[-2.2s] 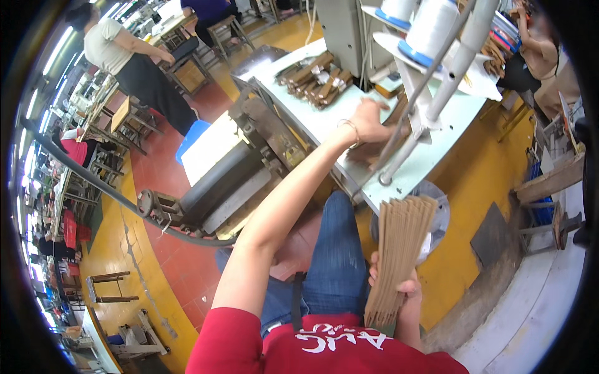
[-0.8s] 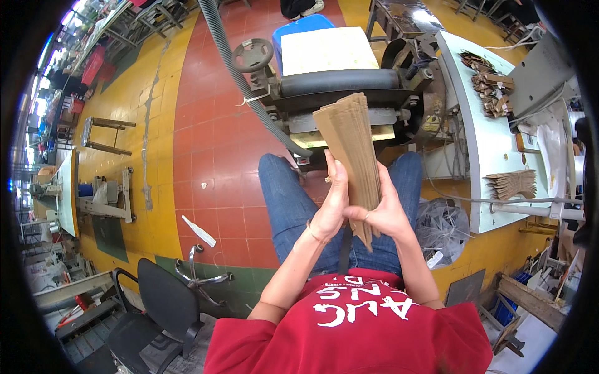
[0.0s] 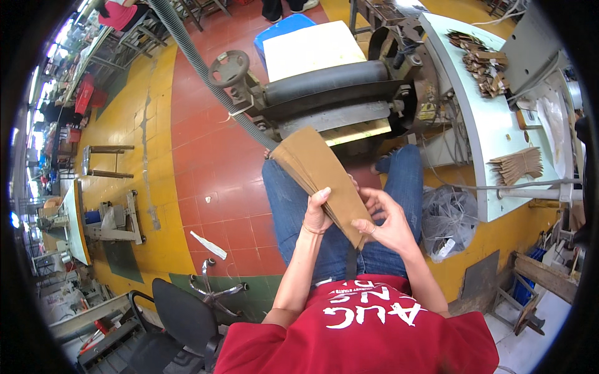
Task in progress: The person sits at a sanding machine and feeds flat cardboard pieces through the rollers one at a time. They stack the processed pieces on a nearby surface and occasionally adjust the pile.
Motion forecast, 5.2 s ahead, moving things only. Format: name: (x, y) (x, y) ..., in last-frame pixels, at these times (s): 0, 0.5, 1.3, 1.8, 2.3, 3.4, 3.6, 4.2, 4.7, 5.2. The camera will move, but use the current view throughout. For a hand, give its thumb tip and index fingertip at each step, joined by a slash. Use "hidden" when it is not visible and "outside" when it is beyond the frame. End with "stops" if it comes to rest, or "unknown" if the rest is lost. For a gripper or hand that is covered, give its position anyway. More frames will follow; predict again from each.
stack of brown cardboard strips: (325, 185) (319, 184) (321, 191) (319, 185) (323, 197) (321, 198) (322, 192) (322, 179) (324, 184) (325, 193)
brown cardboard strip: hidden (339, 145) (314, 39) (314, 39) (314, 39) hidden hidden hidden hidden hidden
brown cardboard strip: hidden hidden hidden (336, 152) (351, 123) (322, 47) (322, 47) hidden hidden hidden
brown cardboard strip: hidden hidden hidden hidden hidden (358, 125) (315, 47) stops
brown cardboard strip: hidden hidden hidden hidden hidden hidden hidden hidden (346, 151) (357, 126)
left hand: (326, 189)/(346, 170) (311, 186)/(325, 165) (318, 195)/(334, 177) (319, 186)/(329, 171) (319, 197)/(335, 177) (320, 197)/(330, 177) (322, 191)/(332, 170) (327, 180)/(331, 162) (323, 189)/(331, 176) (322, 198)/(334, 182)
right hand: (351, 221)/(366, 193) (367, 188)/(371, 184) (364, 171)/(361, 169) (360, 183)/(363, 184) (367, 134)/(370, 133) (374, 131)/(379, 132) (369, 168)/(367, 169) (355, 201)/(357, 191) (376, 181)/(377, 174) (371, 133)/(382, 133)

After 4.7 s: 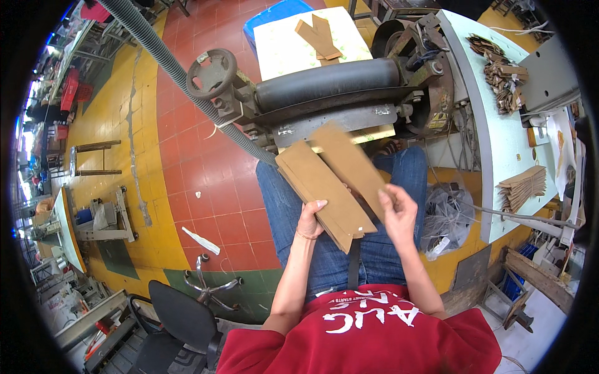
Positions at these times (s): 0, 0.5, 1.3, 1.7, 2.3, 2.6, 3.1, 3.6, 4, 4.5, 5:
stack of brown cardboard strips: (323, 194) (324, 205) (315, 204) (319, 202) (319, 193) (320, 201) (322, 200) (319, 195) (323, 199) stops
brown cardboard strip: (351, 168) (360, 131) (311, 39) (311, 39) hidden hidden hidden hidden hidden hidden hidden
brown cardboard strip: hidden hidden (364, 146) (313, 41) (313, 41) (313, 41) hidden hidden hidden hidden hidden
brown cardboard strip: hidden hidden hidden hidden (331, 177) (363, 155) (324, 29) (324, 29) (324, 29) (324, 29) hidden
brown cardboard strip: hidden hidden hidden hidden hidden hidden hidden (326, 185) (365, 153) (337, 32) (337, 32)
left hand: (322, 202)/(330, 184) (322, 213)/(333, 192) (329, 212)/(332, 183) (332, 212)/(337, 181) (328, 196)/(327, 177) (330, 205)/(335, 177) (330, 203)/(334, 176) (330, 193)/(328, 177) (331, 198)/(334, 176) (329, 201)/(336, 179) (334, 196)/(341, 180)
right hand: (379, 194)/(380, 185) (375, 138)/(385, 136) (378, 172)/(376, 177) (374, 147)/(380, 145) (358, 194)/(361, 190) (379, 172)/(380, 170) (370, 170)/(362, 169) (347, 210)/(350, 197) (379, 168)/(375, 168) (379, 167)/(374, 168) (351, 215)/(355, 207)

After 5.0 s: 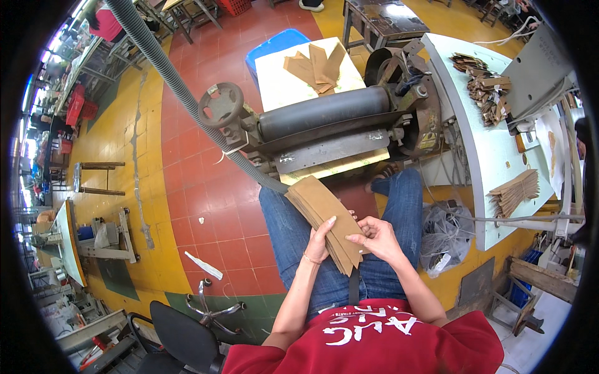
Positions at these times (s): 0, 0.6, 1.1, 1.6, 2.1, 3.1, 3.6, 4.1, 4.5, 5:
stack of brown cardboard strips: (325, 223) (319, 225) (320, 224) (318, 225) (319, 228) (320, 228) (319, 229) (322, 220) (317, 223) (313, 222)
brown cardboard strip: (331, 217) (354, 174) (309, 71) (309, 71) (309, 71) hidden hidden hidden hidden hidden
brown cardboard strip: hidden hidden hidden (332, 205) (345, 163) (314, 72) hidden hidden hidden hidden
brown cardboard strip: hidden hidden hidden hidden hidden (350, 172) (297, 70) stops
left hand: (333, 218)/(339, 203) (324, 221)/(331, 201) (326, 221)/(333, 201) (321, 219)/(331, 207) (319, 222)/(332, 204) (319, 217)/(330, 203) (314, 221)/(328, 203) (325, 209)/(326, 195) (322, 215)/(323, 206) (326, 220)/(327, 206)
right hand: (350, 235)/(354, 228) (367, 187)/(366, 186) (355, 211)/(354, 207) (357, 219)/(359, 218) (355, 170)/(353, 170) (364, 194)/(363, 196) (352, 179)/(350, 179) (345, 239)/(349, 229) (354, 228)/(356, 230) (358, 222)/(357, 213)

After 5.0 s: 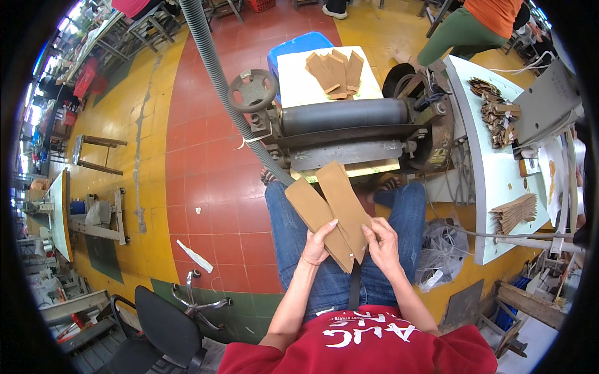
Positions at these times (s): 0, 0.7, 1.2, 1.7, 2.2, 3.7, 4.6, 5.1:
stack of brown cardboard strips: (320, 223) (321, 227) (321, 235) (322, 233) (319, 226) (317, 217) (314, 218) (319, 223)
brown cardboard strip: (344, 206) (340, 207) (368, 180) (354, 161) (343, 85) hidden hidden hidden
brown cardboard strip: hidden hidden (344, 225) (350, 226) (359, 197) (333, 79) hidden hidden
brown cardboard strip: hidden hidden hidden hidden hidden (350, 180) (338, 80) (338, 80)
brown cardboard strip: hidden hidden hidden hidden hidden hidden (336, 211) (355, 180)
left hand: (334, 222)/(335, 208) (334, 226)/(332, 211) (336, 239)/(335, 226) (339, 239)/(339, 226) (341, 227)/(336, 210) (326, 212)/(330, 201) (331, 213)/(328, 205) (319, 215)/(331, 203)
right hand: (365, 226)/(365, 218) (360, 222)/(356, 215) (378, 200)/(371, 201) (367, 172)/(360, 172) (365, 216)/(364, 217) (361, 217)/(362, 215) (358, 240)/(357, 233) (364, 195)/(363, 192)

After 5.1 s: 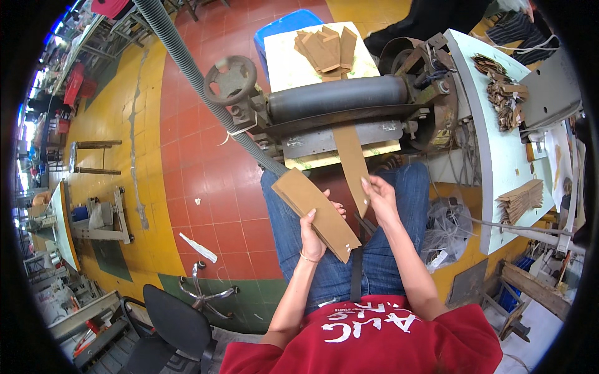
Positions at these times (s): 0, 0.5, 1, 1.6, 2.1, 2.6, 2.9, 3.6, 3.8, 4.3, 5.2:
stack of brown cardboard strips: (316, 213) (312, 207) (305, 216) (316, 213) (316, 207) (301, 215) (308, 212) (296, 214) (301, 219) (310, 210) (293, 216)
brown cardboard strip: (353, 166) (332, 68) hidden hidden hidden hidden hidden hidden hidden hidden hidden
brown cardboard strip: hidden (330, 196) (357, 167) (336, 69) hidden hidden hidden hidden hidden hidden hidden
brown cardboard strip: hidden hidden hidden hidden (322, 204) (338, 164) (338, 136) hidden hidden hidden hidden
brown cardboard strip: hidden hidden hidden hidden hidden hidden hidden (343, 176) (343, 165) (322, 68) hidden
left hand: (315, 205)/(328, 191) (328, 203)/(326, 194) (298, 202)/(302, 188) (309, 202)/(318, 191) (311, 201)/(312, 190) (290, 203)/(296, 189) (293, 199)/(305, 184) (289, 203)/(296, 188) (288, 209)/(300, 192) (304, 201)/(311, 189) (286, 204)/(295, 190)
right hand: (363, 179)/(362, 176) (355, 222)/(352, 217) (354, 187)/(351, 188) (348, 215)/(341, 207) (343, 217)/(344, 209) (350, 170)/(350, 169) (355, 170)/(352, 176) (351, 190)/(350, 187) (350, 171)/(349, 171) (347, 207)/(339, 204) (355, 171)/(355, 172)

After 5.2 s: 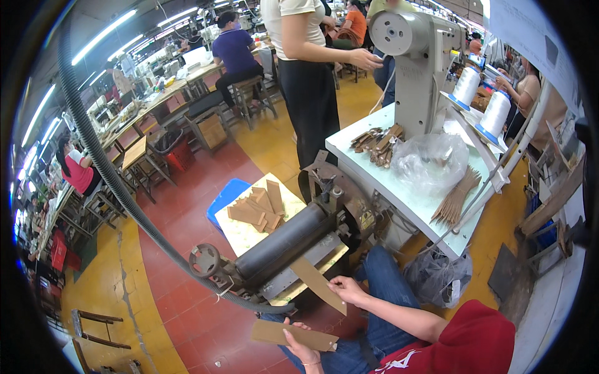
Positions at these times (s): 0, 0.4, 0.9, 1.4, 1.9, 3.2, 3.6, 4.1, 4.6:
stack of brown cardboard strips: (294, 337) (303, 334) (296, 332) (301, 336) (304, 328) hidden hidden hidden hidden
brown cardboard strip: (318, 285) (272, 222) hidden hidden hidden hidden hidden hidden hidden
brown cardboard strip: hidden hidden (311, 312) (314, 282) (268, 223) hidden hidden hidden hidden
brown cardboard strip: hidden hidden hidden hidden hidden (302, 261) (302, 261) (280, 217) (284, 220)
left hand: (283, 330)/(286, 318) (285, 332)/(295, 316) (297, 323)/(295, 316) (285, 332)/(292, 317) (293, 325)/(300, 311) (322, 336)/(314, 330) (318, 333)/(311, 328) (298, 337)/(297, 333) (295, 340)/(296, 335)
right hand: (327, 284)/(328, 285) (325, 284)/(325, 288) (325, 320)/(327, 315) (315, 281)/(317, 282) (336, 314)/(330, 319) (319, 277)/(322, 283) (331, 285)/(322, 275) (269, 220)/(276, 205) (265, 220)/(270, 209)

